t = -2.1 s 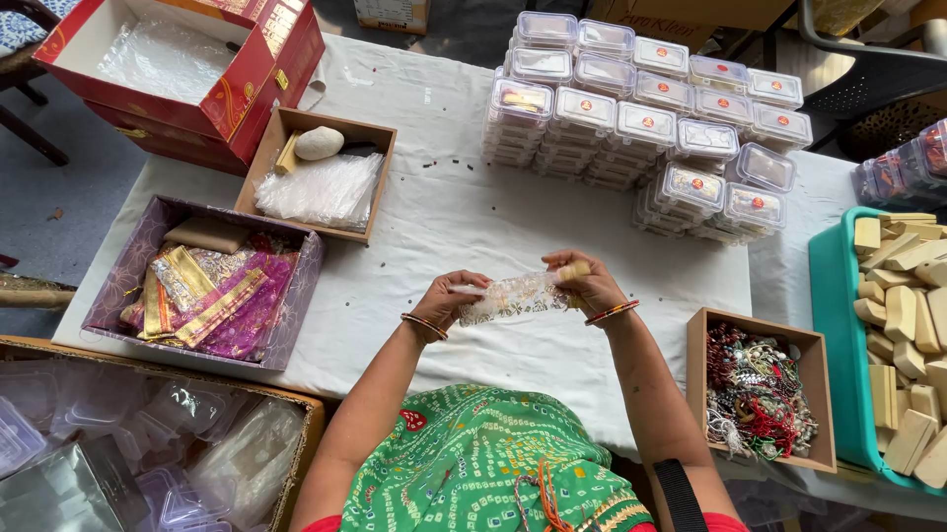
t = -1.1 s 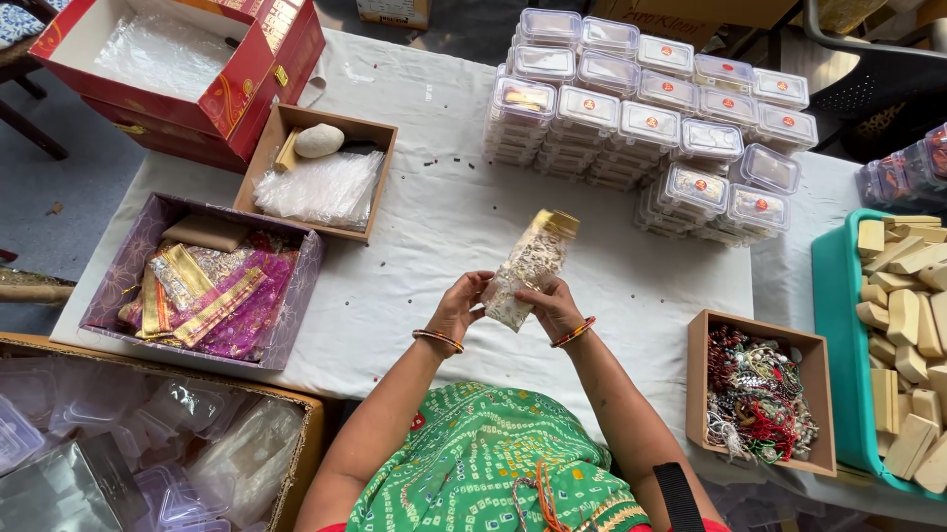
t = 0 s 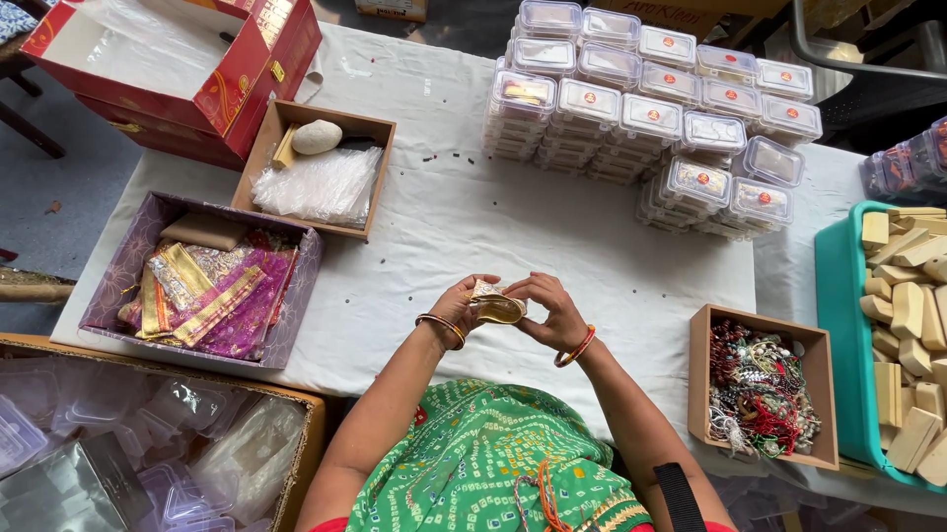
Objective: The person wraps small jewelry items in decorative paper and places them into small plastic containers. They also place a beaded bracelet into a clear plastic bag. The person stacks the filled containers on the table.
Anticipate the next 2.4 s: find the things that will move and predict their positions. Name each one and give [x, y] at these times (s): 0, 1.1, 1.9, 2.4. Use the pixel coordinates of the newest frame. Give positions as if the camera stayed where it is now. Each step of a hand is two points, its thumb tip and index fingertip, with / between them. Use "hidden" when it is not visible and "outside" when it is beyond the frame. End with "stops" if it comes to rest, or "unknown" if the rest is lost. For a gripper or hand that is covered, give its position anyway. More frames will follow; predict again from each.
gold patterned decorative wrapper: [497, 304] [497, 304] [510, 303] [512, 284]
left hand: [489, 288]/[496, 278] [488, 291]/[493, 292] [502, 291]/[503, 287] [506, 306]/[514, 297]
right hand: [509, 317]/[508, 299] [515, 308]/[515, 303] [520, 304]/[516, 292] [535, 283]/[524, 289]

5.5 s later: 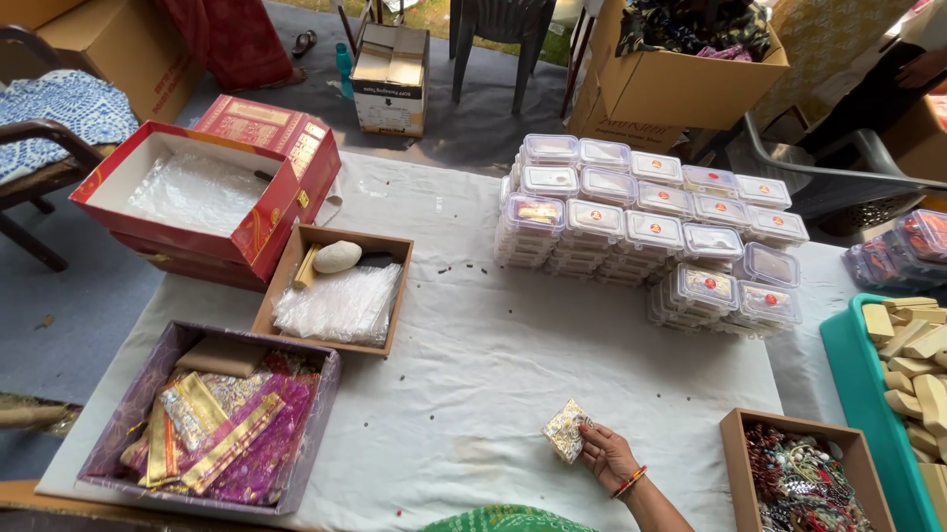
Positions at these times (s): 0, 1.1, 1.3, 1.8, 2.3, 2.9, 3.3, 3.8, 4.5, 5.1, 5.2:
gold patterned decorative wrapper: [567, 432] [563, 414] [563, 413] [549, 415] [594, 390] [578, 370] [555, 410] [541, 416] [528, 423] [526, 415] [527, 409]
small clear plastic container: hidden hidden hidden [442, 442] [533, 405] [543, 429] [537, 412] [539, 411] [538, 416] [527, 415] [526, 409]
left hand: [265, 491]/[241, 494] outside outside [414, 434]/[413, 410] [532, 418]/[515, 382] [528, 466]/[533, 401] [533, 456]/[508, 382] [533, 454]/[530, 399] [531, 454]/[523, 404] [523, 439]/[510, 389] [523, 427]/[505, 389]
right hand: [585, 426]/[578, 424] [579, 408]/[575, 404] [578, 407]/[574, 404] [566, 408]/[565, 401] [601, 395]/[599, 386] [572, 384]/[583, 382] [567, 410]/[583, 382] [554, 422]/[566, 422] [548, 426]/[536, 413] [547, 451]/[564, 390] [544, 449]/[549, 398]

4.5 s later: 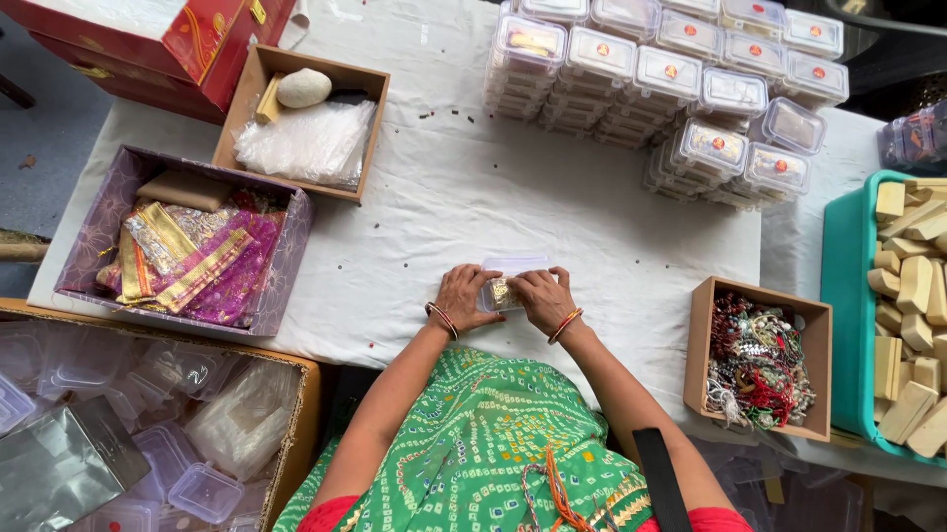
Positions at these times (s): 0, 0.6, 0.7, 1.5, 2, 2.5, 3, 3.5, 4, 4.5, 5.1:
small clear plastic container: [511, 284] [498, 281] [497, 274] [522, 251] [717, 140] [723, 138] [724, 134] [715, 142] stops
left hand: [500, 319]/[498, 272] [492, 303]/[484, 255] [492, 291]/[478, 254] [449, 320]/[441, 255] [420, 337]/[426, 267] [421, 337]/[427, 268] [420, 338]/[424, 268] [417, 342]/[423, 272] [418, 339]/[424, 270] stops
right hand: [520, 293]/[509, 281] [513, 315]/[538, 258] [511, 313]/[521, 265] [536, 272]/[543, 252] [718, 167]/[739, 148] [717, 162]/[729, 135] [679, 149]/[709, 142] [675, 149]/[700, 136] [695, 159]/[710, 137] [689, 160]/[707, 140] [688, 168]/[713, 135]

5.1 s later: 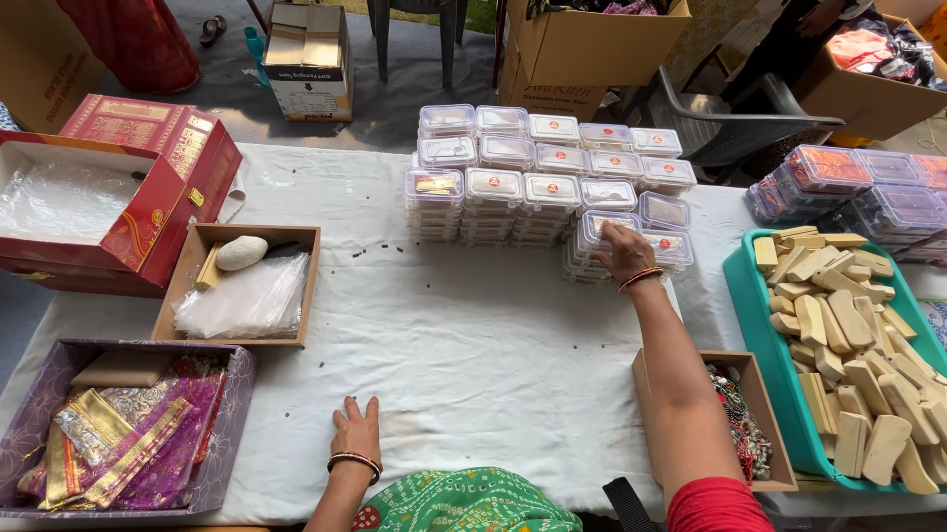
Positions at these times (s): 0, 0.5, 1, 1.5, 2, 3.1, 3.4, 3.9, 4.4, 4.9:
small clear plastic container: [608, 231] [609, 230] [607, 231] [606, 231] [606, 227] [487, 351] [478, 362] [482, 340] [608, 221] [615, 230]
left hand: [374, 466]/[371, 396] [372, 464]/[370, 397] [371, 465]/[369, 397] [373, 470]/[371, 397] [371, 466]/[369, 396] [489, 381]/[470, 338] [480, 390]/[460, 350] [485, 385]/[466, 342] [374, 432]/[356, 388] [373, 428]/[356, 381]
right hand: [591, 256]/[602, 226] [593, 255]/[601, 237] [593, 253]/[599, 239] [590, 250]/[597, 229] [608, 253]/[609, 226] [524, 364]/[525, 308] [514, 375]/[510, 336] [514, 345]/[507, 327] [626, 235]/[620, 226] [704, 323]/[714, 326]

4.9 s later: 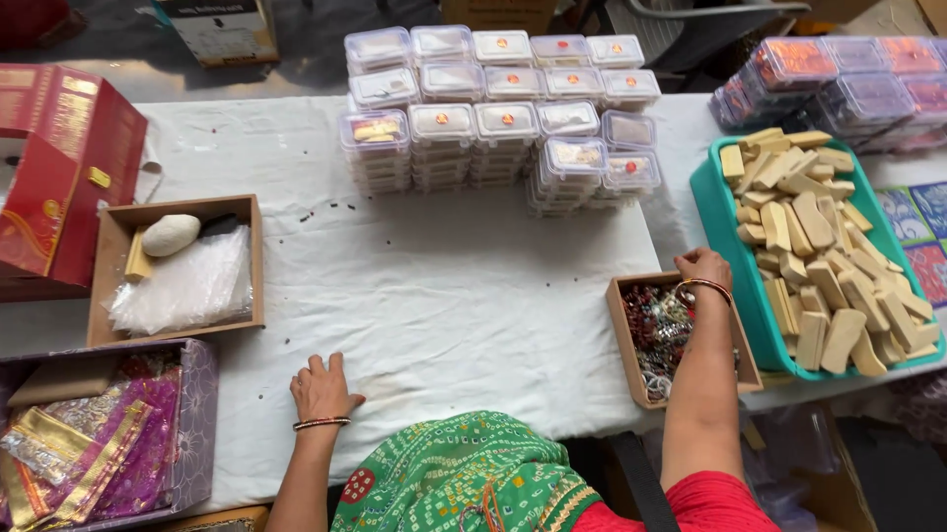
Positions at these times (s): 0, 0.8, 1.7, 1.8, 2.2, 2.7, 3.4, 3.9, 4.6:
thin beaded thread bracelet: hidden [712, 300] [442, 353] [436, 362] [454, 322] [465, 344] [463, 332] [444, 325] [443, 332]
left hand: [363, 401]/[338, 359] [389, 368]/[365, 323] [430, 298]/[443, 288] [437, 310]/[442, 298] [448, 320]/[463, 316] [453, 337]/[462, 342] [454, 335]/[468, 340] [439, 325]/[444, 311] [445, 336]/[446, 337]
right hand: [679, 252]/[688, 253] [727, 250]/[729, 246] [442, 333]/[435, 341] [430, 368]/[430, 366] [464, 312]/[457, 326] [466, 317]/[464, 327] [465, 307]/[466, 312] [450, 346]/[444, 341] [449, 343]/[444, 330]

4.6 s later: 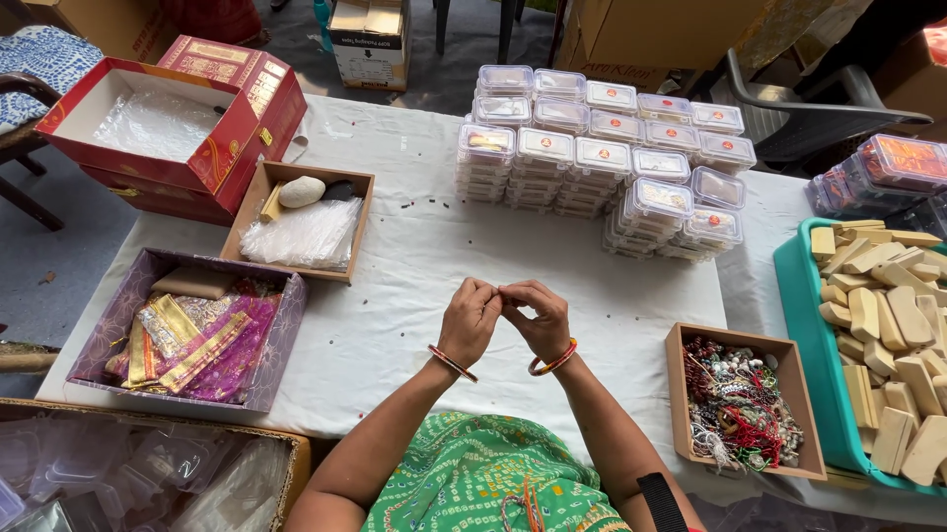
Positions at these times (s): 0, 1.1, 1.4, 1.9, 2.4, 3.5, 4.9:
thin beaded thread bracelet: [497, 293] [476, 326] [479, 326] [501, 333] stops
left hand: [498, 295]/[498, 299] [471, 313]/[476, 308] [444, 300]/[437, 296] [315, 238]/[328, 234] [324, 233]/[328, 230] [313, 227]/[314, 228] [342, 218]/[338, 217]
right hand: [499, 305]/[498, 290] [483, 318]/[477, 307] [482, 319]/[481, 315] [505, 325]/[504, 322] stops

